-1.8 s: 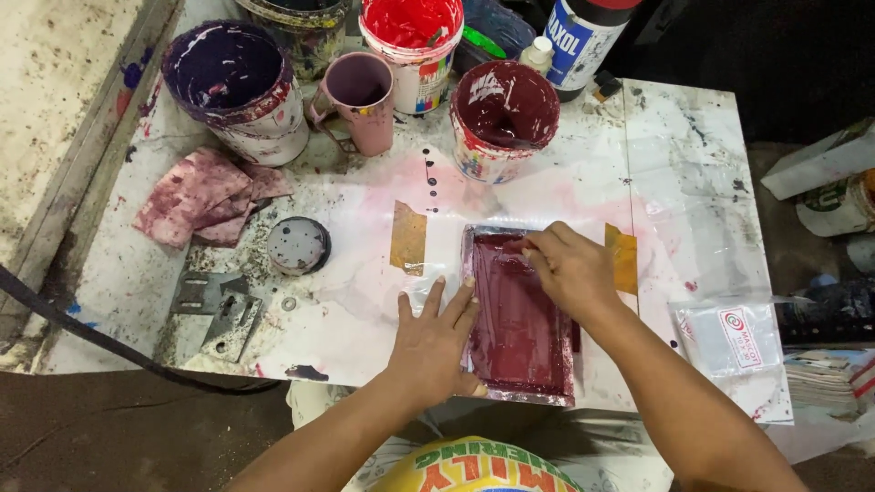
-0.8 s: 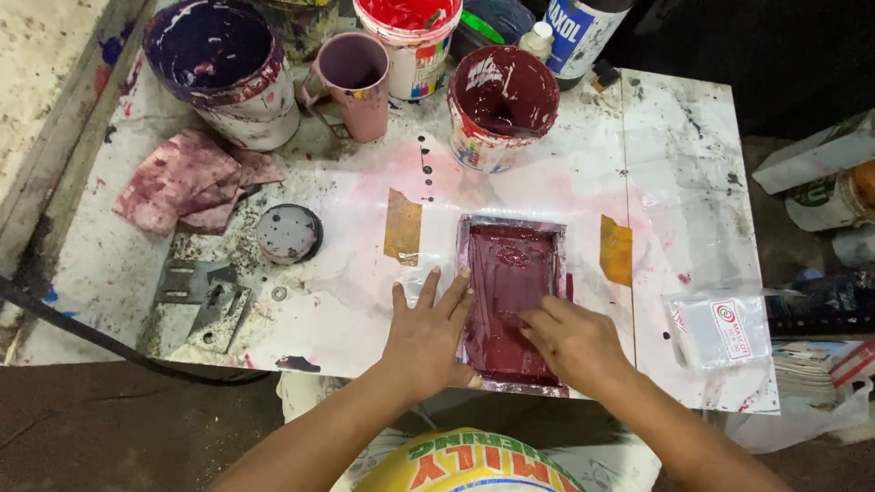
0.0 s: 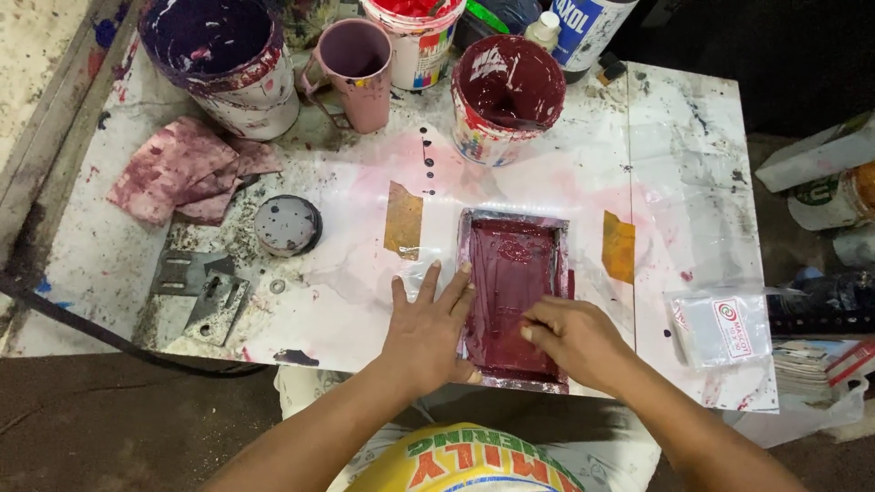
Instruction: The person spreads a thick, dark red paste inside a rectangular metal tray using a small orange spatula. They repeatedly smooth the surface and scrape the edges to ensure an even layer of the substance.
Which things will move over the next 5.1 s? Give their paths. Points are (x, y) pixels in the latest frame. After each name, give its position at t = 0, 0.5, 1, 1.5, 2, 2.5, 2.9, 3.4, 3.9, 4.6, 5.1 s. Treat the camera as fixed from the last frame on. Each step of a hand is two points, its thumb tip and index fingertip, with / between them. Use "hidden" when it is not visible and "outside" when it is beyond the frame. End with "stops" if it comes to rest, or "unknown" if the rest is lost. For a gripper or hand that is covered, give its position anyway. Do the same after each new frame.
small orange spatula: (521, 325) (511, 357) (522, 248) (520, 240) (522, 254) (513, 248) (513, 278) (519, 274) (514, 305) (515, 247) (519, 351)
right hand: (524, 328)/(530, 334) (514, 351)/(513, 349) (531, 247)/(528, 237) (532, 242)/(526, 241) (541, 256)/(530, 248) (521, 252)/(519, 243) (520, 290)/(528, 292) (527, 276)/(528, 271) (522, 312)/(530, 318) (523, 250)/(523, 248) (521, 355)/(528, 362)

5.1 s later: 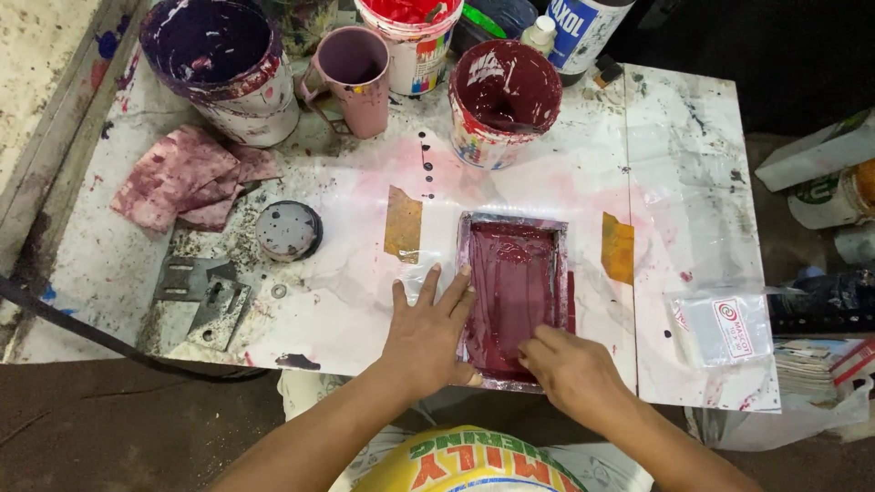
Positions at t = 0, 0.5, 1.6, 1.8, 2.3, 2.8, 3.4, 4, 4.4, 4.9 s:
small orange spatula: (520, 353) (516, 247) (512, 250) (512, 289) (523, 299) (514, 312) (519, 272) (513, 359) (511, 366) (512, 373)
right hand: (522, 356)/(529, 363) (523, 254)/(523, 247) (520, 251)/(519, 245) (519, 288)/(519, 294) (529, 299)/(529, 295) (519, 315)/(528, 321) (528, 275)/(528, 271) (520, 365)/(516, 354) (517, 377)/(515, 362) (515, 390)/(515, 368)

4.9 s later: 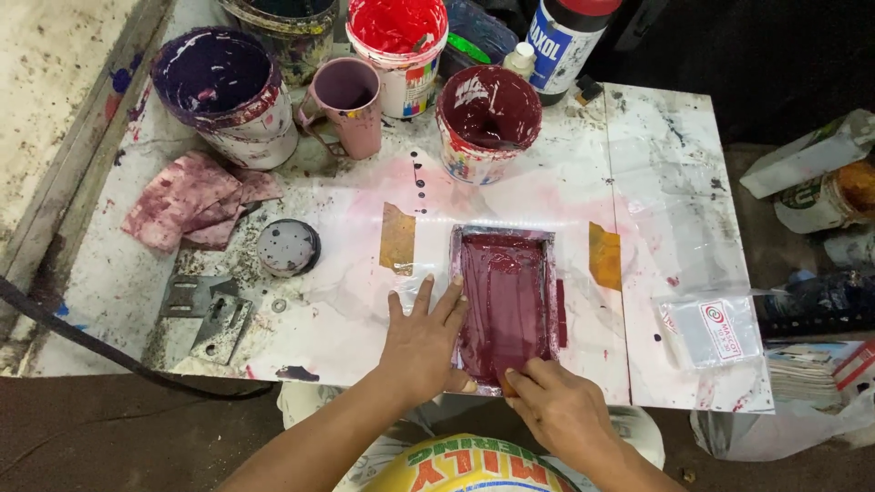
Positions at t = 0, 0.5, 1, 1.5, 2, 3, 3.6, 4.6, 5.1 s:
rectangular metal tray with dark red paste: (503, 310) (503, 310) (503, 310) (503, 310) (507, 311) (506, 311) (438, 298) (443, 305) (446, 302)
small orange spatula: (507, 379) (447, 369) stops
left hand: (476, 387)/(466, 300) (477, 387)/(465, 301) (475, 348)/(467, 307) (465, 304)/(447, 299) (467, 309)/(446, 314) (451, 309)/(444, 317) (381, 299)/(370, 302) (383, 302)/(379, 303) (389, 299)/(383, 301)
right hand: (511, 395)/(509, 373) (602, 329)/(599, 322) (604, 325)/(605, 318) (606, 325)/(607, 318) (604, 321)/(610, 324) (606, 318)/(614, 331) stops

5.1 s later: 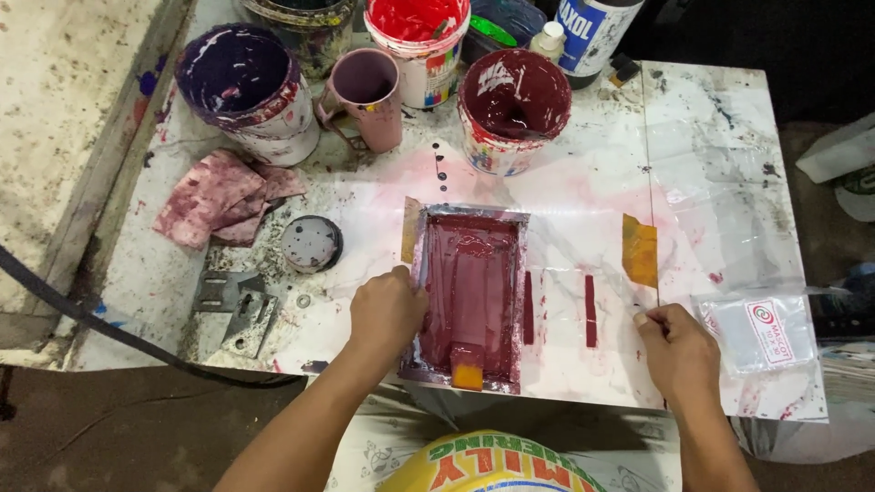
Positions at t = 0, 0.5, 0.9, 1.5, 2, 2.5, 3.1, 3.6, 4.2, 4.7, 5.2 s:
right hand: (643, 316)/(646, 322) (535, 399)/(528, 383) (532, 400)/(522, 382) stops

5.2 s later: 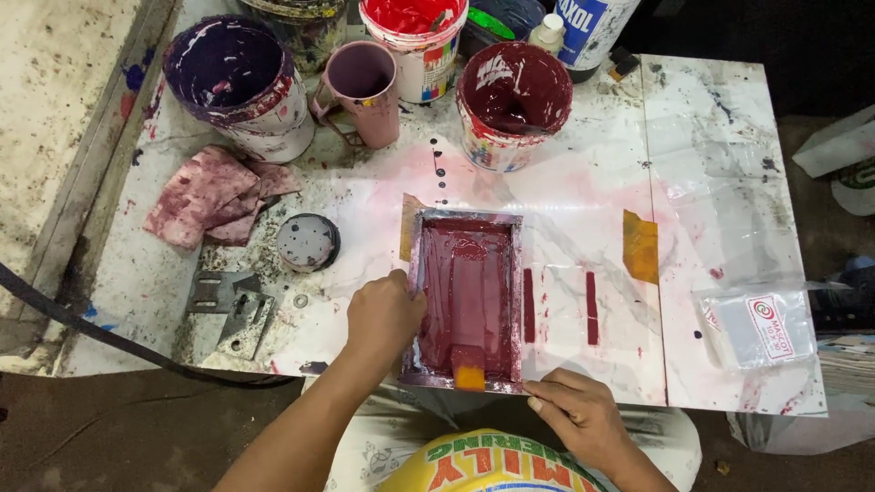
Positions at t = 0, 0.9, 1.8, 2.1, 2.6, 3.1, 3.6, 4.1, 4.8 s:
small orange spatula: (469, 369) (469, 369) (469, 369) (469, 369) (469, 369) (465, 368) (464, 367) (469, 353) (476, 278)
left hand: (415, 297)/(402, 302) (416, 298)/(403, 301) (415, 296)/(404, 304) (423, 291)/(394, 295) (442, 352)/(424, 295) (438, 377)/(422, 297) (436, 385)/(424, 295) (437, 386)/(420, 292) (427, 381)/(419, 296)
right hand: (532, 399)/(522, 383) (532, 399)/(523, 383) (531, 398)/(522, 384) (535, 397)/(525, 382) (482, 405)/(485, 371) (475, 384)/(473, 374) (469, 389)/(467, 368) (480, 353)/(488, 369) (487, 284)/(483, 279)

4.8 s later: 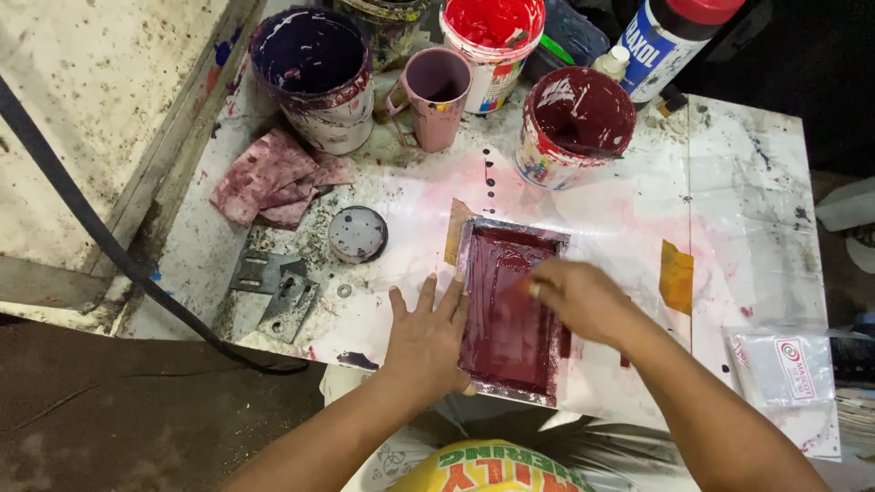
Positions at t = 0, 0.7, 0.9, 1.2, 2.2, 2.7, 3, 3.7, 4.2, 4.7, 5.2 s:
small orange spatula: (522, 290) (516, 256) (515, 253) (509, 300) (505, 361) (511, 253) (504, 360) (513, 276) (520, 321) (513, 259) (512, 254)
right hand: (535, 297)/(529, 291) (526, 258)/(533, 266) (525, 262)/(534, 270) (519, 309)/(522, 307) (513, 374)/(518, 381) (515, 256)/(526, 266) (531, 372)/(519, 371) (522, 280)/(524, 294) (526, 318)/(534, 337) (519, 261)/(527, 267) (518, 257)/(529, 264)

